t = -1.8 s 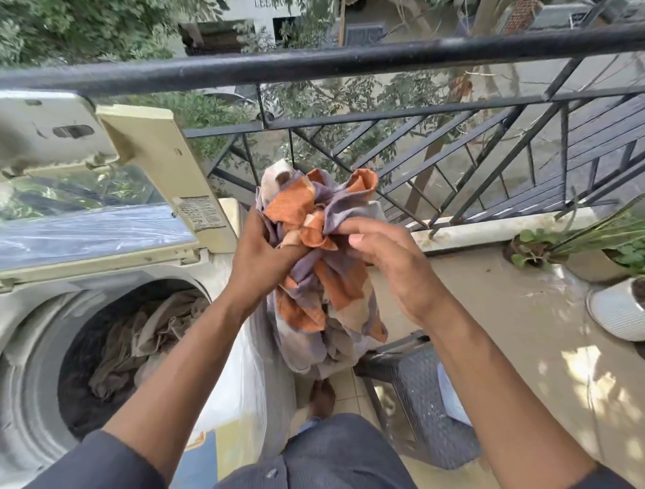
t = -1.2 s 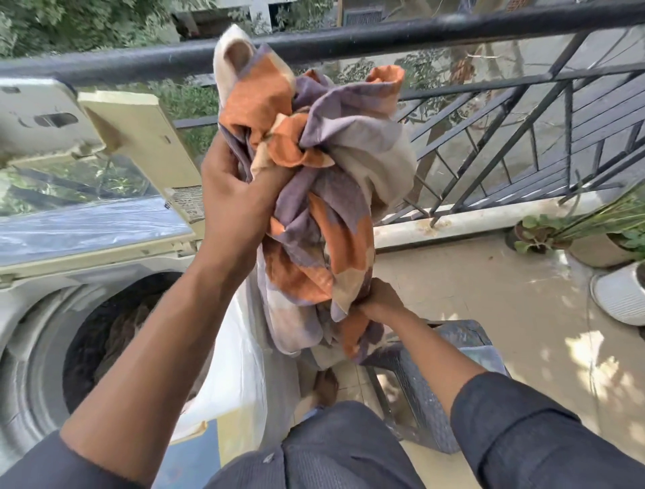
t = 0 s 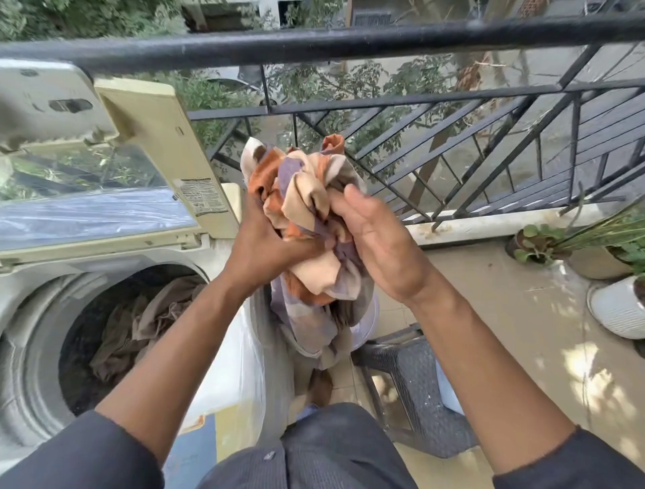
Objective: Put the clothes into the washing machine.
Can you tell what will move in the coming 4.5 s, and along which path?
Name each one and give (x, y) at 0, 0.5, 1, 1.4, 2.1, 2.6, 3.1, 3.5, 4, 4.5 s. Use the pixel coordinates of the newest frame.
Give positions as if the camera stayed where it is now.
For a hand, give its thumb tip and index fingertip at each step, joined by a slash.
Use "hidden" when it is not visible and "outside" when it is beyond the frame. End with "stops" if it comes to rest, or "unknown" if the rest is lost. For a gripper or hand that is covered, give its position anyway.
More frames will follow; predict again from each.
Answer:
orange, purple and beige patterned sheet: (310, 242) (319, 201) (320, 224) (326, 221) (324, 217) (318, 203) (324, 217) (313, 220) (317, 215) (316, 196)
left hand: (329, 244)/(289, 175) (317, 173)/(280, 133) (310, 187)/(267, 136) (300, 184)/(276, 156) (322, 192)/(277, 146) (315, 180)/(265, 134) (317, 191)/(259, 149) (342, 236)/(317, 196) (305, 200)/(270, 180) (310, 176)/(282, 136)
right hand: (338, 196)/(302, 202) (355, 301)/(373, 283) (415, 229)/(403, 222) (391, 174)/(373, 192) (405, 234)/(403, 214) (372, 287)/(373, 289) (383, 202)/(363, 198) (338, 198)/(308, 203) (405, 207)/(394, 204) (361, 280)/(365, 273)

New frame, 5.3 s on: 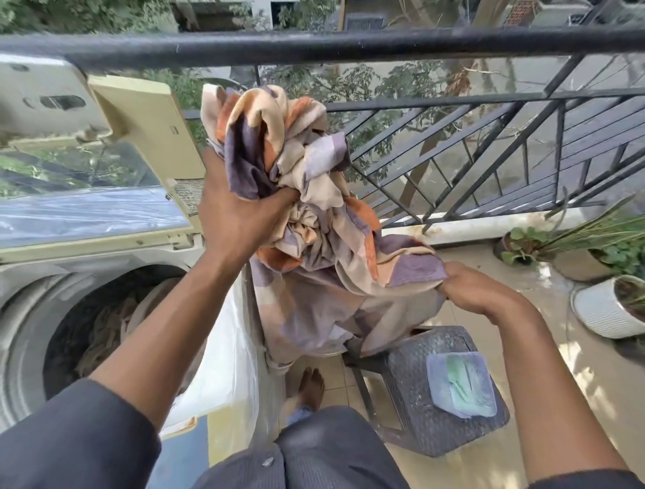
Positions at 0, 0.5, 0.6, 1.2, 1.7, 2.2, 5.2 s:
orange, purple and beige patterned sheet: (317, 227) (318, 220) (311, 218) (306, 204) (320, 214) (319, 177) hidden
left hand: (295, 183)/(240, 122) (297, 186)/(281, 178) (291, 184)/(290, 178) (324, 230)/(304, 181) (301, 196)/(295, 176) (294, 171)/(282, 152) unknown
right hand: (429, 287)/(418, 292) (358, 226)/(333, 208) (329, 247)/(318, 209) (330, 259)/(316, 205) (371, 225)/(377, 175) (387, 327)/(392, 291) unknown

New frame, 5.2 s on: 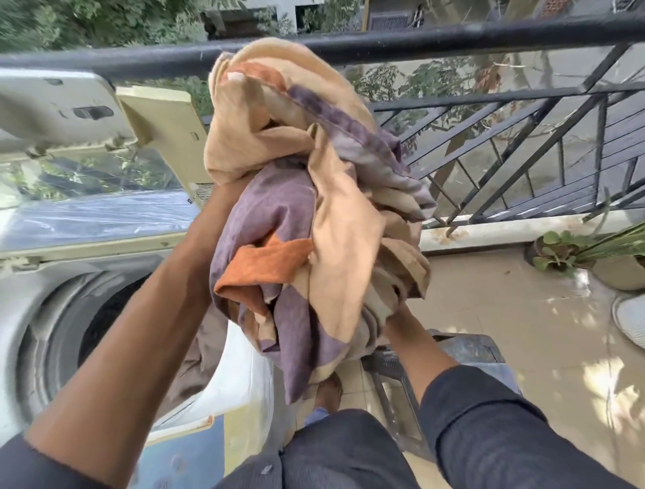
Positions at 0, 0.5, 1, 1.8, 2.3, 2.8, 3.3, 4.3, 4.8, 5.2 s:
orange, purple and beige patterned sheet: hidden (321, 267) (324, 245) (317, 235) (325, 240) (332, 245) (353, 261) (348, 263) (260, 289) (186, 311)

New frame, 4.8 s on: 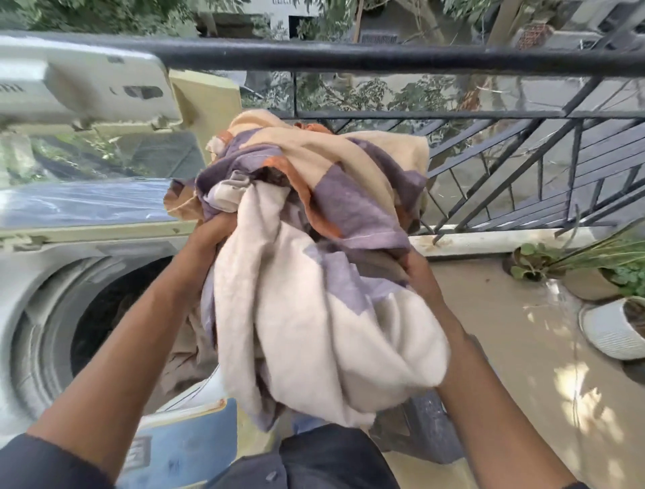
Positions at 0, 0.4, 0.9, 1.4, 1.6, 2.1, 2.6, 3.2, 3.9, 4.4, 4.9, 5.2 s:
orange, purple and beige patterned sheet: (280, 274) (207, 292) (113, 316) (153, 334) (144, 337) (155, 335) (153, 334) (150, 326) stops

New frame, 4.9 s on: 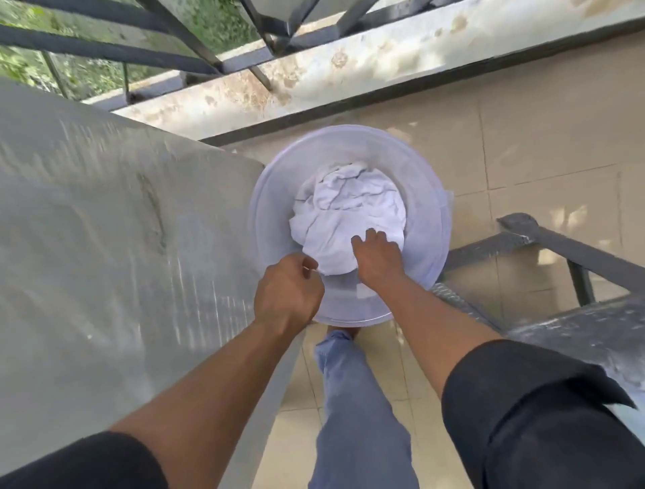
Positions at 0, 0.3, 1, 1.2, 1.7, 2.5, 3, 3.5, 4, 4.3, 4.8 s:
white cloth: (348, 222) (345, 220) (323, 252) (308, 268) hidden hidden hidden hidden hidden outside outside
left hand: (308, 272)/(313, 264) (305, 266)/(308, 262) (306, 287)/(307, 268) (208, 285)/(260, 226) unknown
right hand: (373, 265)/(363, 248) (369, 259)/(361, 251) (323, 329)/(323, 339) unknown

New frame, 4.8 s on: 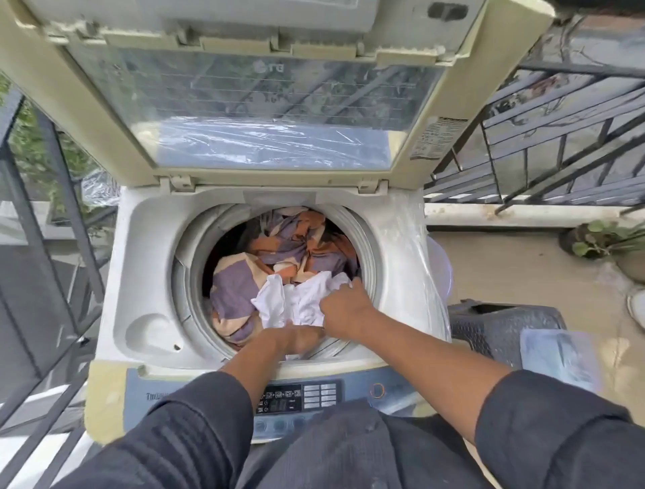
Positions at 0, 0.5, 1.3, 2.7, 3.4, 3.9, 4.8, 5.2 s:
white cloth: (299, 300) (312, 305) stops
white cloth: (404, 284) (404, 284) (404, 284) (404, 269) (471, 241) (534, 209) (576, 228) outside
left hand: (328, 327)/(323, 322) (337, 285)/(344, 274) (488, 259)/(496, 260) (409, 287)/(412, 284) (458, 242)/(462, 239) (583, 140)/(563, 176) (572, 99)/(571, 139) outside/(628, 149)
right hand: (329, 322)/(330, 313) (362, 278)/(354, 271) (502, 280)/(491, 276) (415, 287)/(413, 283) (484, 246)/(488, 241) (518, 246)/(514, 223) (617, 208)/(603, 226) outside

